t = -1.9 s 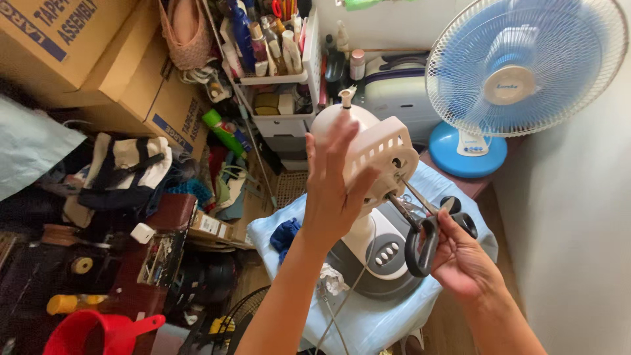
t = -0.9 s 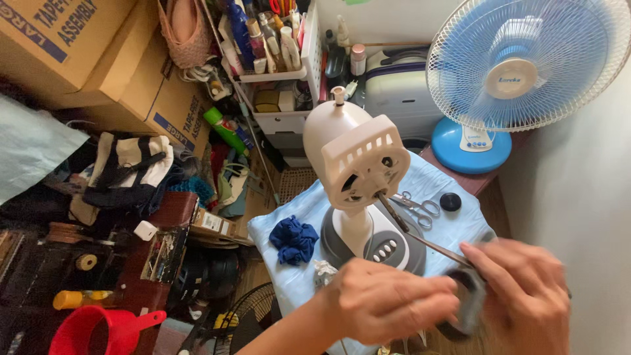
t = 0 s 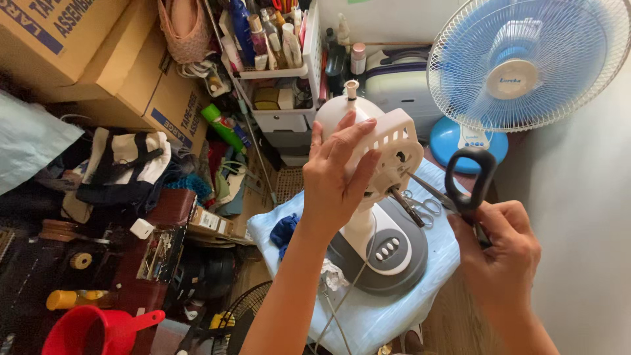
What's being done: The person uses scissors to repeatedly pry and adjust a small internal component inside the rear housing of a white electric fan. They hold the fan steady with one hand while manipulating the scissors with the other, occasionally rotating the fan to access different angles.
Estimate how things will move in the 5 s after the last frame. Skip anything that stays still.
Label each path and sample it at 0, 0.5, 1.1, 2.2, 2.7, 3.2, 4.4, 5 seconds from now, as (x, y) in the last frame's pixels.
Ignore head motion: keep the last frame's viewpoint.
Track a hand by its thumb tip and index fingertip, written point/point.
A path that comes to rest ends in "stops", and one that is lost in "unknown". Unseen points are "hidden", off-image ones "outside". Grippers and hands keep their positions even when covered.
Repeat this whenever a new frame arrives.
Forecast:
large black-handled scissors: (456, 204) (452, 206) (453, 208) (478, 206) (467, 196) (454, 229) (470, 211) (450, 210)
white fan with grey base, no blades: (373, 193) (370, 194) (367, 198) (371, 200) (372, 202) (363, 180) (363, 180) (367, 204)
left hand: (376, 154)/(371, 126) (377, 154)/(372, 124) (376, 154)/(369, 125) (377, 155)/(370, 126) (376, 157)/(369, 130) (445, 239)/(464, 211) (427, 162)/(420, 101) (384, 143)/(377, 114)
right hand: (454, 218)/(464, 199) (450, 218)/(461, 193) (459, 216)/(477, 174) (459, 204)/(465, 187) (472, 184)/(463, 193) (456, 200)/(440, 198) (481, 231)/(488, 214) (455, 228)/(458, 204)

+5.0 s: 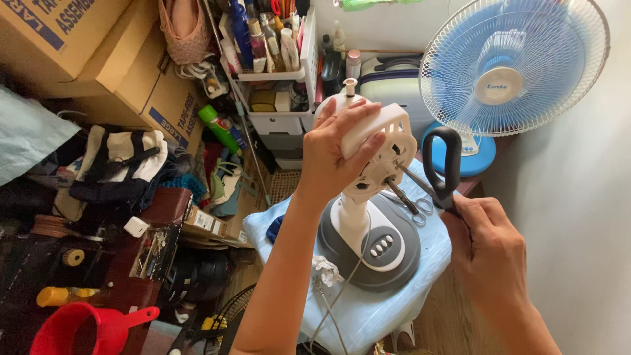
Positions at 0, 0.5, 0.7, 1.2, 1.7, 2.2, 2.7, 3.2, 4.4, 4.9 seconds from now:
large black-handled scissors: (443, 199) (444, 201) (445, 202) (439, 204) (449, 206) (445, 207) (463, 189) (446, 205) (482, 259) (513, 236)
left hand: (381, 134)/(375, 108) (382, 135)/(376, 108) (382, 135)/(376, 108) (382, 136)/(376, 108) (381, 135)/(375, 109) (380, 136)/(374, 110) (377, 138)/(373, 112) (377, 136)/(372, 111) (418, 270)/(430, 252) (521, 298)/(491, 214)
right hand: (447, 216)/(450, 194) (448, 216)/(453, 194) (448, 218)/(454, 195) (442, 222)/(449, 207) (465, 203)/(453, 200) (443, 218)/(446, 193) (461, 183)/(453, 198) (455, 195)/(453, 217) (476, 273)/(482, 260) (520, 219)/(518, 199)

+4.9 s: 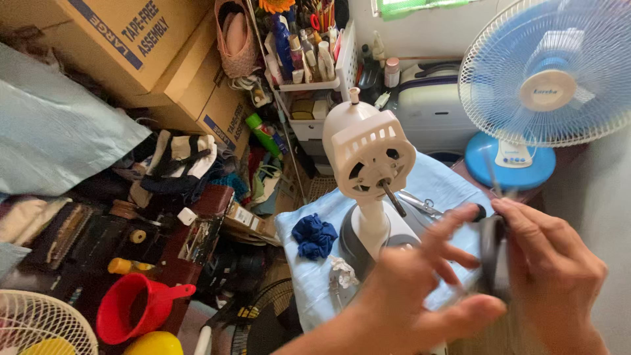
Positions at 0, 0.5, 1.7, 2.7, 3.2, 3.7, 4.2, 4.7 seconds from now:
large black-handled scissors: (495, 242) (455, 217) (466, 201) (430, 203) (454, 210) (445, 211) (437, 209) (451, 183)
left hand: (474, 294)/(453, 214) (364, 157)/(360, 125) (366, 157)/(355, 125) (365, 155)/(352, 125) (364, 156)/(349, 124) (364, 155)/(347, 122) (365, 155)/(349, 123) (361, 146)/(336, 112)
right hand: (505, 227)/(501, 205) (452, 229)/(450, 207) (474, 189)/(464, 191) (438, 216)/(428, 197) (461, 197)/(457, 205) (456, 204)/(451, 183) (450, 217)/(435, 184) (435, 189)/(438, 189)

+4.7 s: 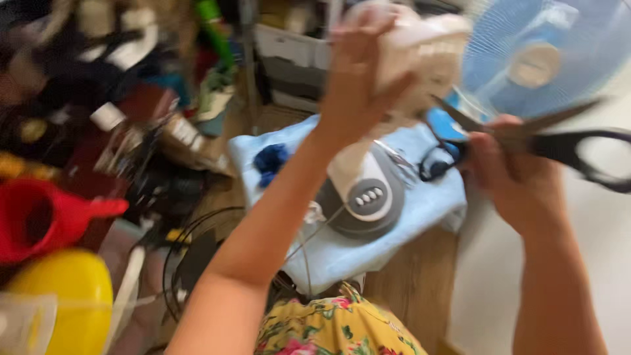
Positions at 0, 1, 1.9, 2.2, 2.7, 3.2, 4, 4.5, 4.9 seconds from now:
large black-handled scissors: (503, 136) (512, 117) (474, 156) (469, 161) (485, 198) (445, 182) (439, 178) (457, 203) (457, 203)
white fan with grey base, no blades: (385, 123) (383, 133) (407, 128) (413, 129) (415, 117) (399, 140) stops
small metal screw: hidden hidden hidden hidden hidden hidden (392, 140) (401, 136) (413, 130)
left hand: (412, 74)/(392, 20) (415, 77)/(403, 32) (420, 88)/(416, 39) (422, 90)/(419, 40) (410, 97)/(392, 30) (421, 185)/(422, 180) (420, 156)/(415, 155) (493, 193)/(483, 188) (456, 254)/(459, 225)
right hand: (484, 140)/(482, 141) (519, 107)/(510, 124) (496, 149)/(492, 166) (483, 170)/(475, 169) (479, 194)/(486, 215) (439, 179)/(445, 191) (444, 181)/(454, 174) (489, 200)/(497, 189) (505, 185)/(516, 178)

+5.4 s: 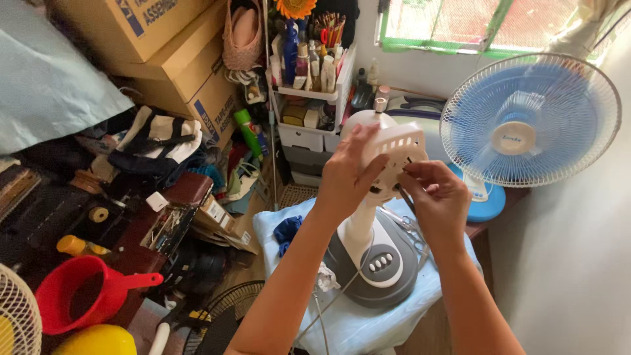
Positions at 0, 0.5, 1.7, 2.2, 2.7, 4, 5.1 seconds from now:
large black-handled scissors: (424, 253) (424, 253) (424, 253) (424, 253) (424, 253) (424, 253) (453, 228)
right hand: (401, 174)/(406, 167) (399, 174)/(405, 167) (407, 168)/(407, 163) (407, 172)/(408, 162) (404, 166)/(407, 159) (416, 169)/(418, 159) (454, 240)/(462, 235)

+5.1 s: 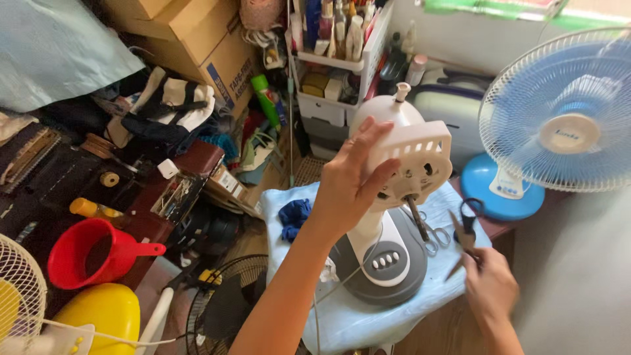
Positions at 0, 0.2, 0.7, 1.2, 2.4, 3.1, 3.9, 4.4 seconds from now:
large black-handled scissors: (467, 245) (507, 261) (504, 237) (484, 251) (502, 241) (500, 242) (499, 245) (519, 254)
left hand: (396, 162)/(385, 123) (402, 160)/(390, 122) (408, 159)/(398, 122) (412, 160)/(404, 121) (413, 162)/(405, 123) (414, 163)/(406, 122) (414, 163)/(405, 124) (404, 176)/(384, 123)
right hand: (467, 255)/(477, 250) (508, 289)/(522, 274) (521, 277)/(534, 263) (485, 264)/(507, 249) (529, 281)/(509, 237) (532, 276)/(511, 239) (526, 272)/(506, 241) (586, 301)/(554, 264)

